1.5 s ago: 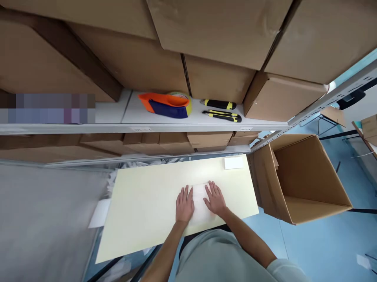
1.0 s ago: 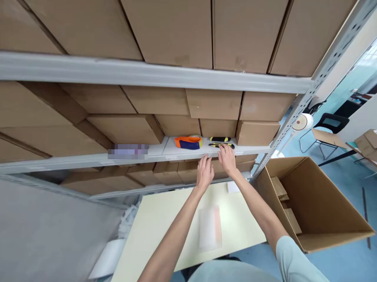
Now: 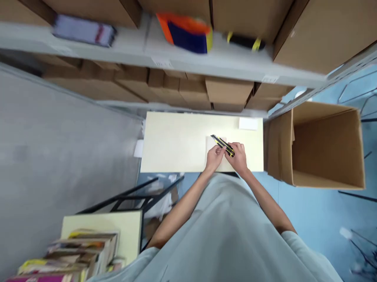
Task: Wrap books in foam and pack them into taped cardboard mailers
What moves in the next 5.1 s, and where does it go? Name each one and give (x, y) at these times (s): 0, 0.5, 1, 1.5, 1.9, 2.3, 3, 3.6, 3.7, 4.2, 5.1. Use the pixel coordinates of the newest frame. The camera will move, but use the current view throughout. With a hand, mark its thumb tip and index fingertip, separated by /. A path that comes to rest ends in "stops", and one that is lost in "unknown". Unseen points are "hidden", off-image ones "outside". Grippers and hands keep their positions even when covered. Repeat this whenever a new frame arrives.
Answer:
slim black and yellow utility knife: (224, 146) (217, 151) (210, 146) (208, 144) (208, 146) (207, 152) (207, 164) (207, 175) (207, 176) (214, 169) (235, 50)
left hand: (227, 146)/(225, 150) (203, 148)/(205, 148) (203, 138)/(202, 142) (203, 138)/(202, 141) (203, 139)/(202, 141) (204, 138)/(202, 141) (205, 138)/(202, 140) (206, 137)/(203, 139) (205, 137)/(203, 140) (208, 149)/(207, 149) (234, 90)/(239, 80)
right hand: (227, 150)/(227, 143) (213, 154)/(217, 148) (207, 148)/(212, 143) (208, 149)/(209, 141) (207, 151)/(209, 143) (208, 158)/(209, 150) (209, 171)/(210, 161) (209, 182)/(210, 172) (208, 182)/(210, 173) (213, 175)/(217, 166) (239, 59)/(234, 56)

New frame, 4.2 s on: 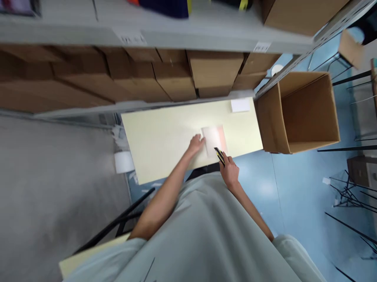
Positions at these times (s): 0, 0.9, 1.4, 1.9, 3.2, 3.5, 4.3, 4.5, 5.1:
orange book wrapped in white foam: (214, 140) (214, 140) (214, 140) (215, 141) (218, 140) (205, 141) (155, 142) (149, 148) (143, 158)
slim black and yellow utility knife: (220, 157) (223, 13) (233, 18) stops
left hand: (208, 138)/(207, 139) (232, 64)/(234, 51) (203, 148)/(203, 144) (210, 148)/(207, 147) (207, 136)/(210, 142) (194, 138)/(193, 142) (163, 148)/(168, 147) (142, 151)/(146, 142) (112, 169)/(134, 156)
right hand: (221, 163)/(222, 153) (229, 25)/(222, 22) (229, 119)/(229, 115) (222, 137)/(223, 138) (226, 139)/(231, 140) (214, 140)/(218, 139) (165, 151)/(167, 150) (151, 153)/(160, 157) (142, 152)/(157, 153)

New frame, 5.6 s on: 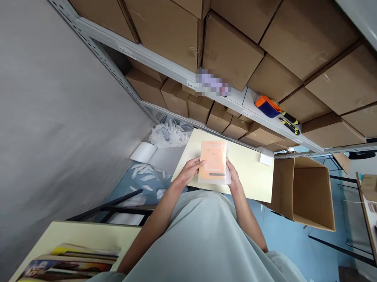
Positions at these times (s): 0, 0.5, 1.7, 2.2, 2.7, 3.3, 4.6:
orange book wrapped in white foam: (214, 161) (199, 150) (200, 145) stops
left hand: (206, 161)/(209, 159) (194, 147)/(193, 147) (185, 184)/(183, 181) (151, 280)/(152, 275) unknown
right hand: (225, 158)/(219, 158) (210, 149)/(209, 149) (213, 172)/(210, 167) (187, 244)/(182, 234) outside unknown

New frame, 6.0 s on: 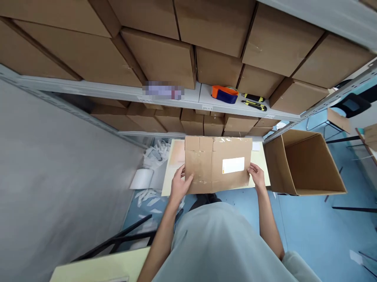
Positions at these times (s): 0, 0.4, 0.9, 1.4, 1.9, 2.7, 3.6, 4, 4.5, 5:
small cardboard box with white label: (218, 164) (223, 165) (222, 169) (227, 162) (230, 162) (230, 160) stops
left hand: (194, 174)/(189, 165) (200, 167)/(201, 161) (204, 173)/(199, 174) (209, 165)/(208, 166) (218, 168)/(218, 160) (219, 168)/(217, 162) (215, 157)/(215, 156) (213, 156)/(214, 156) (211, 152)/(213, 150) (225, 102)/(227, 103)
right hand: (248, 168)/(249, 164) (242, 168)/(243, 166) (242, 161)/(243, 161) (250, 160)/(250, 161) (251, 164)/(248, 160) (247, 168)/(246, 162) (246, 157)/(244, 157) (245, 157)/(243, 156) (246, 152)/(242, 150) (231, 100)/(229, 94)

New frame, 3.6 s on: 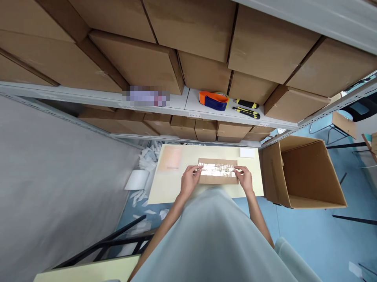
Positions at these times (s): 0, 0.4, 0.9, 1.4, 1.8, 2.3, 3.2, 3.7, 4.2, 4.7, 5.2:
orange and blue tape dispenser: (214, 101) (214, 101) (214, 101) (214, 101) (210, 101) (216, 147) (212, 186) (209, 192) (210, 197) (222, 195) (221, 171)
left hand: (201, 169)/(202, 168) (200, 168)/(202, 167) (198, 164)/(200, 161) (210, 113)/(213, 113) (211, 120)/(214, 121) (212, 164)/(210, 160) (197, 179)/(198, 171) (204, 185)/(204, 187) (201, 182)/(200, 185) (183, 177)/(184, 179) (188, 170)/(189, 171)
right hand: (235, 170)/(234, 168) (235, 169)/(233, 168) (235, 165)/(232, 162) (218, 110)/(217, 102) (218, 110)/(215, 101) (217, 160)/(217, 155) (208, 199)/(207, 190) (211, 206)/(211, 198) (210, 205)/(215, 206) (222, 201)/(230, 202) (219, 176)/(229, 176)

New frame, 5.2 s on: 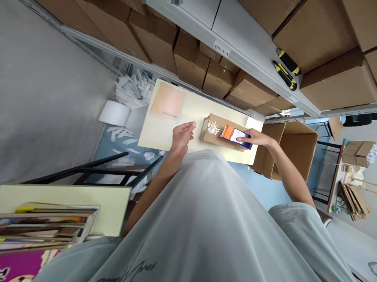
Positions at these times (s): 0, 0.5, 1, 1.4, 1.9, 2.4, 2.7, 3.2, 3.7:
small cardboard box with white label: (224, 133) (225, 133) (232, 135) (235, 136) (235, 137) (231, 136) (232, 136) (232, 134) (244, 134)
orange and blue tape dispenser: (237, 137) (236, 136) (239, 137) (243, 140) (275, 150) (267, 150) (266, 150) (260, 145) (267, 84)
left hand: (196, 124)/(195, 125) (205, 125)/(203, 125) (211, 125)/(213, 128) (216, 125)/(214, 124) (217, 126)/(214, 125) (214, 127)/(210, 133) (216, 126)/(214, 130) (215, 124)/(213, 122) (263, 100)/(272, 89)
right hand: (237, 141)/(241, 144) (236, 141)/(242, 143) (238, 142)/(243, 145) (241, 145)/(246, 148) (276, 154)/(275, 155) (268, 154)/(268, 155) (263, 154)/(266, 154) (257, 146)/(259, 147) (269, 97)/(270, 92)

